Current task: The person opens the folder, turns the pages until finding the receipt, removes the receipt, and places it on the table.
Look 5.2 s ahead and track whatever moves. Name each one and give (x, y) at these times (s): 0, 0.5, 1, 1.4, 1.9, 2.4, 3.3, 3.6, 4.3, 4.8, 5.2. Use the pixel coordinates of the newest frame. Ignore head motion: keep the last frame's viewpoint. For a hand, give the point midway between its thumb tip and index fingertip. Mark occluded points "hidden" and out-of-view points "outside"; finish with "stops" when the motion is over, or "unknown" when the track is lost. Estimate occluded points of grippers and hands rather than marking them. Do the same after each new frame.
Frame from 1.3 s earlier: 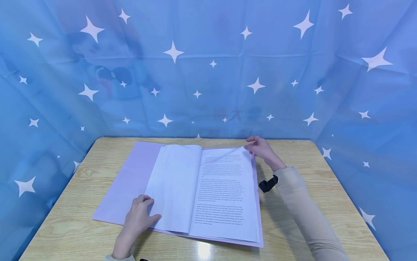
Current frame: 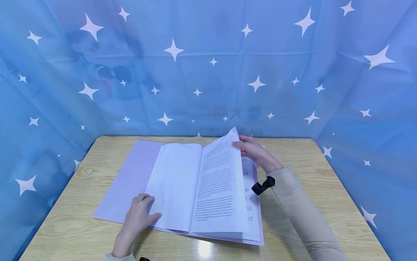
white page with small print: (219, 186) (217, 185) (214, 183) (211, 182) (199, 180) (184, 180) (176, 181) (174, 181) (176, 182) (179, 183) (179, 183)
right hand: (237, 141) (232, 142) (224, 143) (216, 144) (205, 147) (194, 147) (184, 154) stops

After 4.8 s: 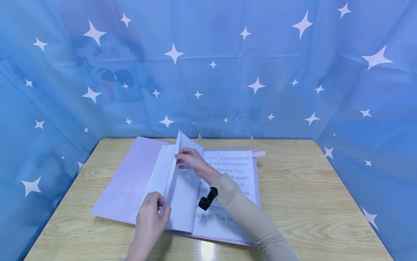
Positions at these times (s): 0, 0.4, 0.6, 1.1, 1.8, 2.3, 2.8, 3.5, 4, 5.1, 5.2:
white page with small print: (180, 183) (180, 183) (176, 184) (174, 186) stops
left hand: (168, 206) (160, 204) (153, 203) (149, 200) (155, 206) (159, 213) (159, 212) (158, 208) stops
right hand: (181, 157) (182, 156) (189, 154) (205, 151) (213, 149) (215, 148) (221, 145) (240, 140) (251, 141) (247, 144) (246, 145)

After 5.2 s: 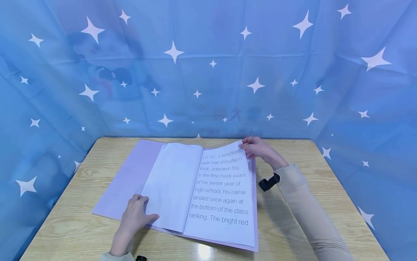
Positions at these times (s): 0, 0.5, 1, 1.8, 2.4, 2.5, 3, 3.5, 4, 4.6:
white page with large print: (223, 191) (220, 190) (214, 187) (197, 180) (178, 182) (177, 182) (173, 182) stops
right hand: (245, 145) (236, 149) (228, 144) (216, 138) (203, 139) (202, 139) (195, 140) (190, 141) stops

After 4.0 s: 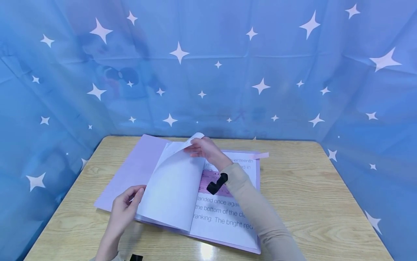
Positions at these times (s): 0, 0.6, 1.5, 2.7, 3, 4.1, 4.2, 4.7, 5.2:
left hand: (149, 189) (151, 193) (149, 196) (156, 206) stops
right hand: (193, 143) (193, 143) (203, 143) (224, 149) (229, 152) (242, 165) (243, 167) (243, 175) (241, 181)

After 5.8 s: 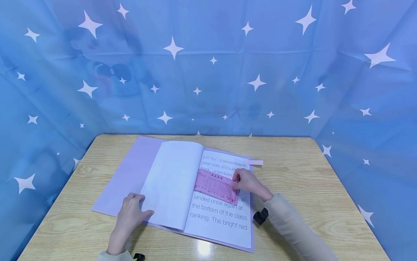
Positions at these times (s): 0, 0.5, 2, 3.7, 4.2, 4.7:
pink paper receipt: (217, 186) (217, 187) (237, 176) hidden hidden hidden
right hand: (238, 185) (238, 186) (255, 163) unknown

